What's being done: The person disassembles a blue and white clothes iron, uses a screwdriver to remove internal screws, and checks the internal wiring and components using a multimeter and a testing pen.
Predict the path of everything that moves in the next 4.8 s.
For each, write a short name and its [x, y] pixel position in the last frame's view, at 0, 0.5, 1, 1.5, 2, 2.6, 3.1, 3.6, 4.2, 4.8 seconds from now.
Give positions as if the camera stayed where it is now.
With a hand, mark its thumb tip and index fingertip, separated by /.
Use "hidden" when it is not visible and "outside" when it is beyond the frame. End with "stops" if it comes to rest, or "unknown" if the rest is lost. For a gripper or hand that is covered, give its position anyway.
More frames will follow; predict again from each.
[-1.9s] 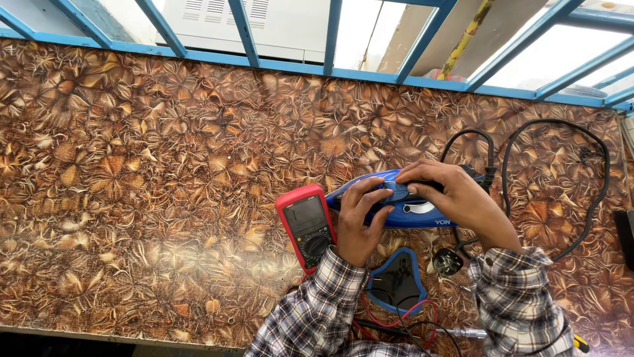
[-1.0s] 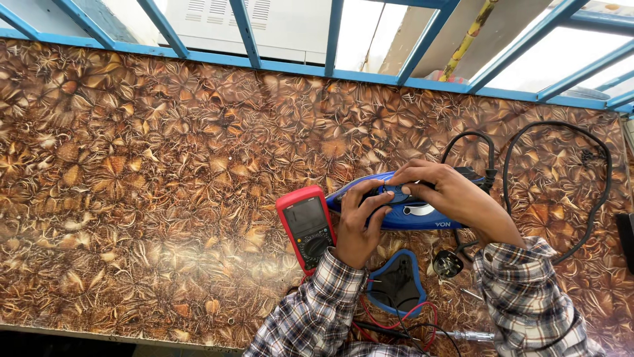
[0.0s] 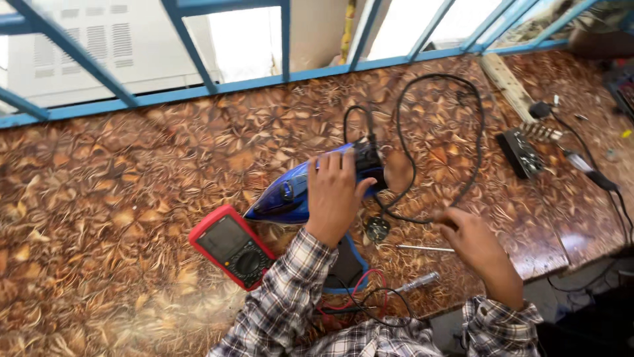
blue and white clothes iron: [317, 188] [325, 194] [334, 205] [333, 207] [353, 208] [382, 233] [373, 237] [373, 247] [374, 267] [376, 259]
clear-handled tester screwdriver: [414, 284] [412, 289] [414, 230] [419, 231] [442, 243] [443, 220] [442, 238] [412, 265] [395, 266] [396, 259]
left hand: [374, 179]/[349, 154] [374, 191]/[359, 164] [372, 212]/[369, 187] [391, 194]/[374, 200] [362, 169]/[352, 183] [363, 167]/[372, 183] [353, 168]/[362, 185] [350, 181]/[360, 196] [359, 202]/[366, 221] [364, 194]/[373, 212]
right hand: [440, 229]/[433, 222] [421, 292]/[422, 282] [422, 243]/[414, 231] [415, 234]/[409, 232] [423, 251]/[418, 226] [415, 233]/[415, 207] [403, 264]/[397, 240] [391, 269]/[385, 248] [396, 266]/[379, 254] [385, 267]/[378, 247]

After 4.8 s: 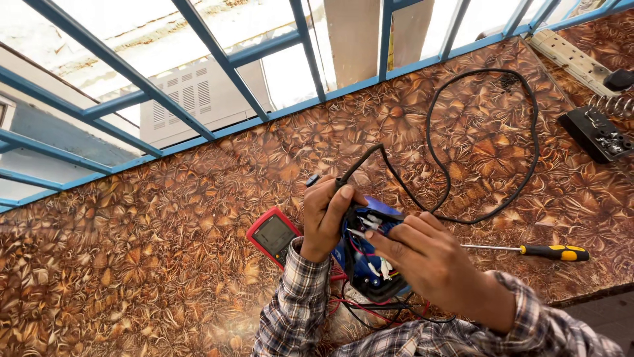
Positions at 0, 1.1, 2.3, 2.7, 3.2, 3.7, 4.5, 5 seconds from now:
blue and white clothes iron: [367, 243] [362, 237] [330, 171] [333, 171] stops
clear-handled tester screwdriver: [369, 237] [418, 219] [354, 204] [351, 204] [343, 203] [358, 206] [345, 190] hidden
left hand: [347, 187]/[367, 204] [356, 183]/[365, 200] [320, 178]/[337, 181] [320, 178]/[332, 192] [319, 179]/[331, 194] [344, 198]/[342, 185] [326, 188]/[336, 187] [327, 191]/[336, 189]
right hand: [381, 253]/[369, 233] [410, 231]/[411, 198] [365, 209]/[357, 203] [360, 207]/[350, 202] [357, 214]/[351, 209] [356, 206]/[343, 204] [360, 195]/[344, 186] [354, 189]/[348, 183]

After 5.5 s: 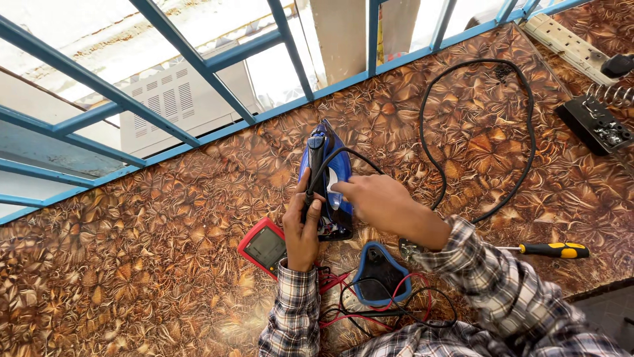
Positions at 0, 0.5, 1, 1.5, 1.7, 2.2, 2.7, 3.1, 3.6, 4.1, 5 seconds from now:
clear-handled tester screwdriver: hidden hidden [336, 173] [332, 172] [331, 172] [382, 176] [367, 175] [372, 141] [383, 178] [383, 178] [379, 174]
left hand: [318, 202]/[325, 201] [319, 201]/[326, 201] [318, 201]/[325, 201] [318, 201]/[326, 203] [317, 199]/[324, 201] [338, 184]/[334, 173] [343, 196]/[335, 175] [365, 160]/[341, 160] [363, 150]/[346, 152] [357, 155]/[332, 141] [350, 148]/[364, 152]
right hand: [352, 195]/[340, 191] [357, 194]/[342, 185] [345, 179]/[331, 174] [353, 170]/[330, 167] [345, 180]/[329, 174] [370, 179]/[367, 174] [361, 180]/[358, 177] [360, 144]/[358, 138] [383, 192]/[380, 163] [382, 188]/[377, 165] [381, 184]/[376, 165]

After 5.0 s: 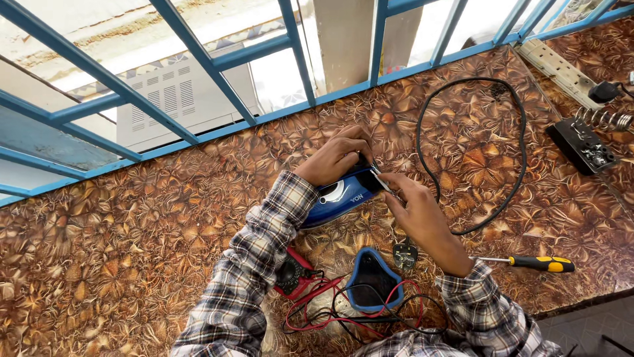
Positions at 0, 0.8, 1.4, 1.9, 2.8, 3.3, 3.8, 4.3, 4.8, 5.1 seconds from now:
clear-handled tester screwdriver: [384, 184] [376, 171] hidden hidden hidden [366, 198] [384, 185] [387, 155] [359, 214] [353, 207]
left hand: [358, 157]/[371, 162] [356, 155]/[367, 163] [356, 154]/[366, 162] [355, 153]/[365, 160] [354, 152]/[364, 160] [354, 159]/[367, 154] [300, 200]/[306, 182] [344, 217]/[324, 205] [333, 218]/[322, 208] [332, 219]/[321, 209]
right hand: [386, 194]/[381, 175] [381, 184]/[374, 179] [363, 201]/[353, 187] [361, 202]/[350, 189] [359, 195]/[350, 189] [365, 205]/[353, 187] [374, 191]/[374, 179] [374, 161]/[377, 155] [365, 222]/[352, 204] [359, 208]/[352, 208]

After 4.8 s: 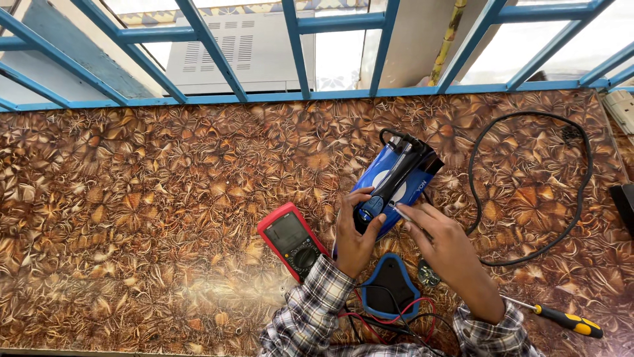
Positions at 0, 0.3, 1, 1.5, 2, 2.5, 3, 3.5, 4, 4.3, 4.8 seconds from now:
clear-handled tester screwdriver: [404, 215] [400, 206] [400, 201] [399, 197] [394, 200] [396, 201] [398, 202] [395, 198] [393, 194] [398, 196] [402, 198]
left hand: [382, 212]/[372, 198] [381, 213]/[371, 200] [381, 216]/[370, 200] [384, 219]/[362, 200] [392, 213]/[371, 193] [386, 207]/[371, 198] [386, 208]/[377, 194] [387, 208]/[384, 198] stops
right hand: [409, 226]/[399, 204] [409, 210]/[398, 207] [385, 194]/[391, 201] [398, 195]/[389, 192] [401, 202]/[396, 203] [389, 187]/[400, 189] [393, 196]/[398, 207] [400, 196]/[398, 199] [395, 193]/[398, 194] [396, 194]/[398, 196] [399, 198]/[395, 200]

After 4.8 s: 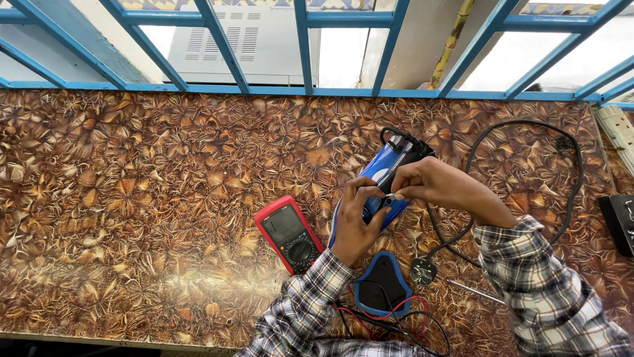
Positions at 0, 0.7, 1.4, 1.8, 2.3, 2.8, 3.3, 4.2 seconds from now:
clear-handled tester screwdriver: [400, 195] [426, 186] [416, 169] [417, 175] [415, 179] [409, 263] [407, 236] [404, 193]
small dark blue iron button cap: [372, 204] [374, 204] [373, 204] [375, 202] [372, 199] [384, 260] [482, 227] hidden
left hand: [389, 207]/[383, 197] [388, 212]/[385, 195] [388, 211]/[384, 194] [388, 207]/[385, 193] [379, 199]/[383, 190] [395, 251]/[375, 229] [356, 207]/[360, 204] [381, 208]/[373, 190]
right hand: [398, 195]/[394, 197] [397, 196]/[395, 201] [396, 192]/[399, 192] [393, 191]/[399, 188] [406, 182]/[403, 182] [388, 268]/[376, 246] [482, 234]/[484, 222] [426, 207]/[406, 181]

